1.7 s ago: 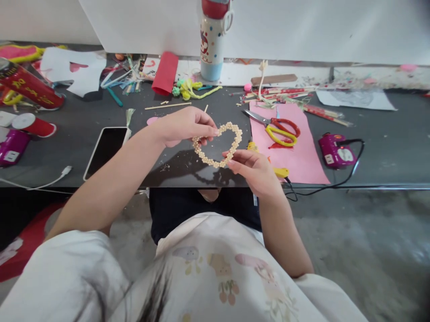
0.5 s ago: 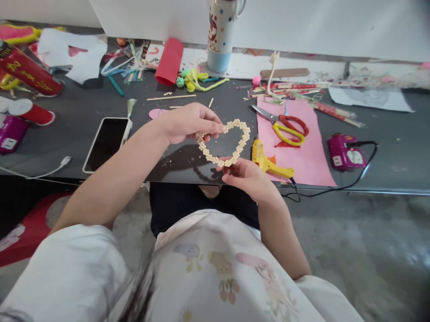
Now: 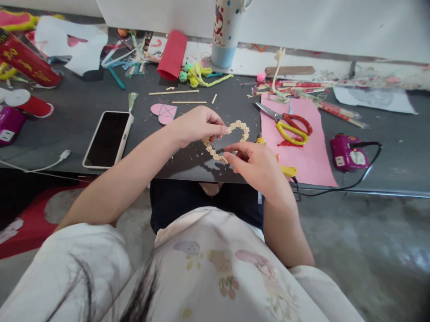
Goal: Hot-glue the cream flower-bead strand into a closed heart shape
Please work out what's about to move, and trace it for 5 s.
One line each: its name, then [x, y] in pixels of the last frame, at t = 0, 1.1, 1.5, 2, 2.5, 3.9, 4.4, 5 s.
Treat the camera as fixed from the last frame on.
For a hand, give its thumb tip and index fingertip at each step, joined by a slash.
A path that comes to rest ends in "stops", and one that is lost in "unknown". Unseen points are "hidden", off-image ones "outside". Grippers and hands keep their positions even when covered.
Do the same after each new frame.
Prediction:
cream flower-bead heart: [226, 141] [221, 139] [215, 138] [216, 143] [216, 152] [212, 155] stops
left hand: [228, 132]/[224, 136] [221, 130]/[218, 134] [214, 129]/[210, 133] [213, 135]/[213, 137] [214, 146]/[214, 148] [193, 170]/[197, 168] [193, 173]/[201, 169] [194, 170]/[199, 165]
right hand: [225, 154]/[222, 153] [238, 147]/[239, 154] [272, 151]/[271, 156] [217, 179]/[234, 191] [213, 174]/[215, 163] [210, 174]/[209, 170] [209, 172]/[209, 174] [218, 173]/[217, 170]

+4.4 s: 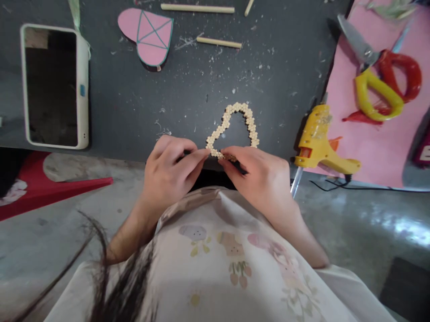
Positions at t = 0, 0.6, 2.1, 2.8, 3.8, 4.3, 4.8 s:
cream flower-bead heart: [233, 132] [233, 134] [228, 138] [229, 138] [228, 140] [242, 132] [250, 123]
left hand: [201, 160]/[213, 155] [201, 155]/[211, 149] [195, 144]/[198, 143] [194, 142]/[198, 141] [218, 131]/[215, 128] [230, 117]/[229, 115] [239, 86]/[247, 75]
right hand: [225, 158]/[223, 158] [238, 162]/[235, 155] [222, 163]/[223, 166] [221, 163]/[222, 164] [249, 164]/[240, 159] [256, 160]/[246, 157] [256, 189]/[263, 195]

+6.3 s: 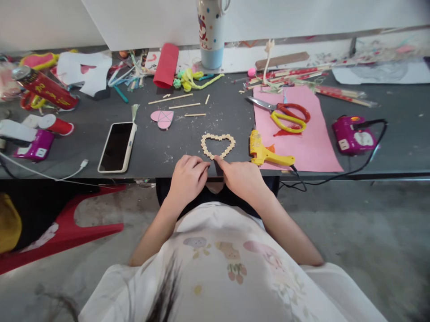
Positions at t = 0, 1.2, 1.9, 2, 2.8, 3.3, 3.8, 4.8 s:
left hand: [206, 168]/[210, 166] [200, 165]/[205, 162] [203, 163]/[207, 160] [203, 163]/[208, 159] [201, 154]/[202, 157] [191, 148]/[187, 154] [187, 148]/[189, 150] [212, 137]/[212, 140]
right hand: [226, 171]/[217, 157] [237, 164]/[224, 153] [237, 170]/[224, 159] [237, 168]/[225, 159] [224, 154]/[233, 162] [220, 144]/[226, 152] [248, 142]/[247, 146] [255, 144]/[253, 149]

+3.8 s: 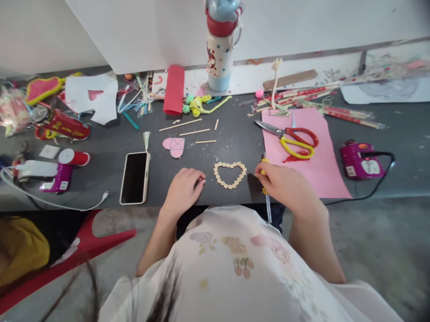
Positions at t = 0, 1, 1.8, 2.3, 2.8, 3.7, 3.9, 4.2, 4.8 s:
cream flower-bead heart: [230, 174] [231, 174] [211, 167] stops
medium-length wooden stick: [195, 131] [195, 131] [195, 131] [195, 131] [200, 130] [258, 192] [252, 197] [244, 201] [235, 199]
left hand: [203, 180]/[205, 180] [225, 165]/[224, 166] [206, 160]/[204, 161] [196, 134]/[197, 138] [195, 130]/[196, 134] [257, 194]/[260, 190] [251, 199]/[252, 194] [239, 204]/[239, 198] [218, 191]/[216, 182]
right hand: [261, 174]/[259, 175] [268, 176]/[266, 178] [268, 171]/[264, 174] [267, 170]/[264, 173] [267, 171]/[264, 174] [277, 188]/[270, 183] [267, 198]/[262, 191] [257, 198]/[253, 199] [251, 196]/[249, 197]

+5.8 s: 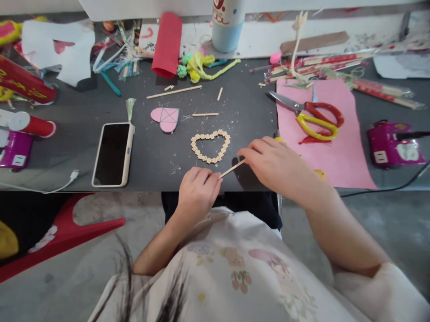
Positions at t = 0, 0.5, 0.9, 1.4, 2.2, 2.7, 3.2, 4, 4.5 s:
left hand: [220, 180]/[220, 176] [222, 177]/[222, 172] [221, 179]/[221, 173] [215, 175]/[216, 169] [208, 170]/[210, 166] [208, 171]/[210, 165] [205, 168]/[206, 160] [201, 164]/[201, 158] [198, 165]/[201, 162]
right hand: [253, 159]/[242, 158] [228, 132]/[213, 134] [233, 135]/[212, 141] [233, 152]/[221, 155] [239, 160]/[225, 162] [247, 162]/[225, 161] [249, 159]/[224, 159] [250, 158]/[225, 157] [253, 157]/[226, 157]

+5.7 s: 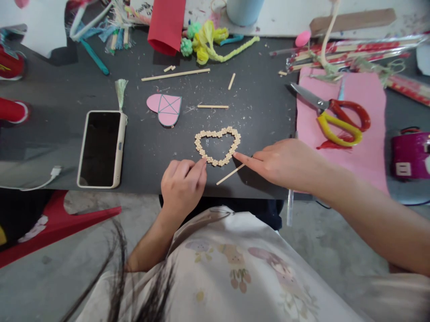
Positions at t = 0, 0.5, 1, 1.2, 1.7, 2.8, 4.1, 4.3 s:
left hand: [202, 166]/[206, 159] [202, 166]/[206, 159] [201, 164]/[204, 156] [200, 161]/[204, 153] [200, 162]/[203, 154] [196, 158]/[199, 149] [195, 152]/[197, 143] [195, 152]/[197, 143]
right hand: [264, 161]/[235, 156] [265, 159]/[235, 154] [265, 158]/[234, 153] [265, 158]/[235, 153] [264, 156]/[237, 151] [267, 151]/[238, 143] [262, 149]/[236, 137] [262, 149]/[236, 137]

